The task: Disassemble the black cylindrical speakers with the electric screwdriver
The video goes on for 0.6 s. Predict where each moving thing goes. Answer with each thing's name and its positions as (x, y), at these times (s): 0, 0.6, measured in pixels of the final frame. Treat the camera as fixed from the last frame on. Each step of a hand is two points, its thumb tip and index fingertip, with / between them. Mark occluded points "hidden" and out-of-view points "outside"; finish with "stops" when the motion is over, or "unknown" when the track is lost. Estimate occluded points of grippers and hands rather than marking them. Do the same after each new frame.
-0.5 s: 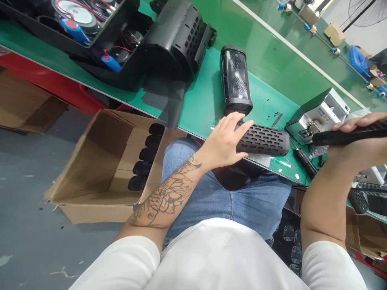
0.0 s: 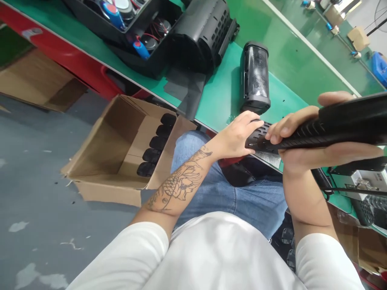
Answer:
black corded electric screwdriver: (333, 127) (305, 118)
right hand: (384, 142)/(302, 98) (260, 114)/(255, 106)

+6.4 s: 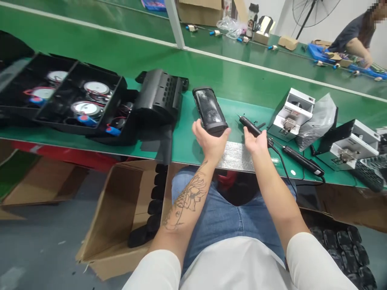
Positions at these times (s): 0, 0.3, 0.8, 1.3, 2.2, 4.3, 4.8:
black speaker with glossy mesh grille: (210, 110) (211, 109) (212, 140) (229, 170) (235, 155) hidden (225, 155)
second black electric screwdriver: (303, 160) (303, 160) (303, 160) (303, 160) (301, 157) outside outside
left hand: (227, 131)/(200, 119) (228, 128)/(203, 117) (192, 161)/(186, 146) (199, 187)/(206, 160) (214, 174)/(217, 141) unknown
right hand: (265, 124)/(249, 124) (255, 125)/(244, 125) (233, 137)/(223, 136) (260, 162)/(256, 158) (299, 160)/(308, 148) outside outside

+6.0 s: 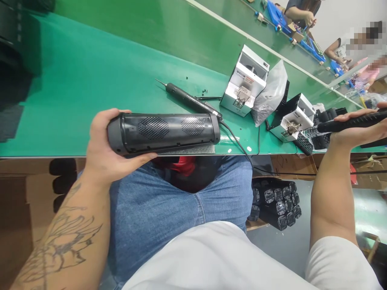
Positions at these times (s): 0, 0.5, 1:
black speaker with glossy mesh grille: (164, 134) (169, 131) (180, 124)
second black electric screwdriver: (356, 122) (297, 117) (209, 109)
left hand: (161, 159)/(119, 112) (163, 160)/(115, 106) (168, 156)/(133, 101)

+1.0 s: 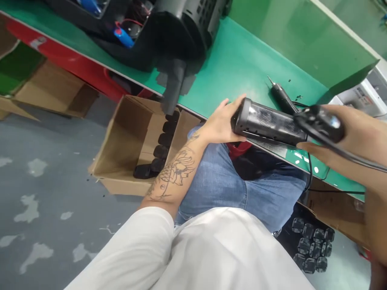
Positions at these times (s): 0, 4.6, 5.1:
black speaker with glossy mesh grille: (269, 123) (259, 110) (262, 115)
left hand: (246, 144)/(248, 95) (244, 135)/(242, 84) (244, 139)/(240, 98)

